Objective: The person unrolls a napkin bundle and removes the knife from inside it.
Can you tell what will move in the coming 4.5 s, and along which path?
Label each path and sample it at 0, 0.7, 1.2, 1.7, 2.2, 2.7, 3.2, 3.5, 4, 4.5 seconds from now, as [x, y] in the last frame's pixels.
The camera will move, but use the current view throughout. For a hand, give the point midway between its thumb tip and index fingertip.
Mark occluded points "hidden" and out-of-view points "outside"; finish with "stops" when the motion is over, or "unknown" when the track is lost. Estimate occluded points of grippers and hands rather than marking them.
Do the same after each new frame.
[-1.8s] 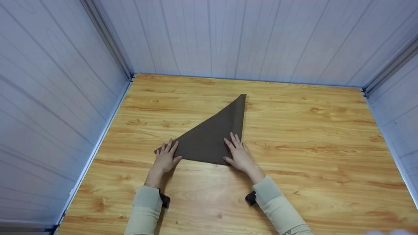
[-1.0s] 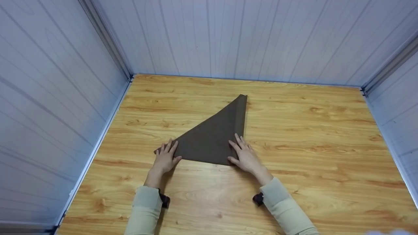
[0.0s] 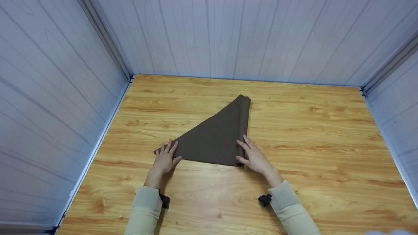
right hand: [235, 148] [240, 148] [245, 149] [242, 147] [236, 145] [233, 147] [235, 149] [237, 149] [241, 150] [245, 150]

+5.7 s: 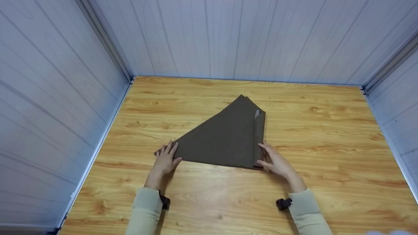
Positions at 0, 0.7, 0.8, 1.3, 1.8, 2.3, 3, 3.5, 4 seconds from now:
right hand: [256, 151] [259, 152] [259, 152] [250, 149] [243, 150] [245, 153] [250, 154] [254, 153] [259, 153]

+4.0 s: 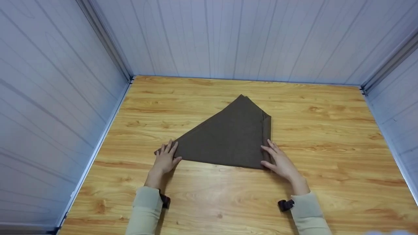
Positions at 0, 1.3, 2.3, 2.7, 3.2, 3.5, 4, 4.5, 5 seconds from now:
silver table knife: hidden [274, 120] [274, 120] [274, 120] [275, 121] [277, 121] [278, 122] [280, 125] [281, 126]
right hand: [259, 153] [267, 153] [259, 155] [262, 155] [267, 155] [270, 155] [275, 156] [278, 157] [280, 158]

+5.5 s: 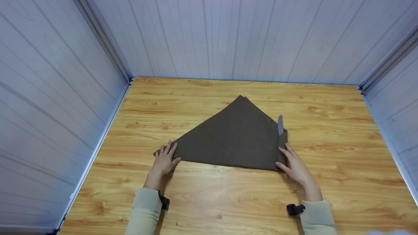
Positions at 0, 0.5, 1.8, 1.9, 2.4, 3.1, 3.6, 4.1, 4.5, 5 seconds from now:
silver table knife: [281, 127] [281, 126] [281, 127] [281, 127] [283, 128] [285, 129] [286, 129] [291, 132] stops
right hand: [276, 154] [271, 151] [277, 154] [277, 154] [280, 154] [285, 154] [287, 155] [294, 157] [295, 158] [287, 157]

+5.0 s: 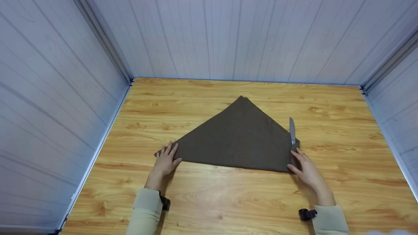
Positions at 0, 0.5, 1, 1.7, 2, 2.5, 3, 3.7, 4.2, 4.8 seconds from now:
silver table knife: [293, 133] [292, 133] [293, 133] [294, 133] [294, 133] [296, 134] [298, 135] [301, 137] stops
right hand: [288, 157] [285, 158] [286, 159] [289, 159] [291, 158] [294, 158] [298, 159] [304, 160] [306, 160] [300, 157]

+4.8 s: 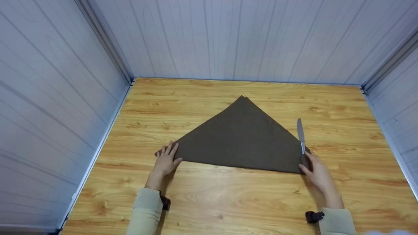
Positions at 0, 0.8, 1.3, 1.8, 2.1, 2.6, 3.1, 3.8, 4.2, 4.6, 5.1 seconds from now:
silver table knife: [302, 138] [302, 138] [303, 138] [304, 139] [305, 139] [306, 140] [308, 140] stops
right hand: [301, 157] [299, 159] [303, 159] [306, 158] [308, 158] [311, 158] [315, 160] [315, 161] [309, 160] [308, 161] [311, 162]

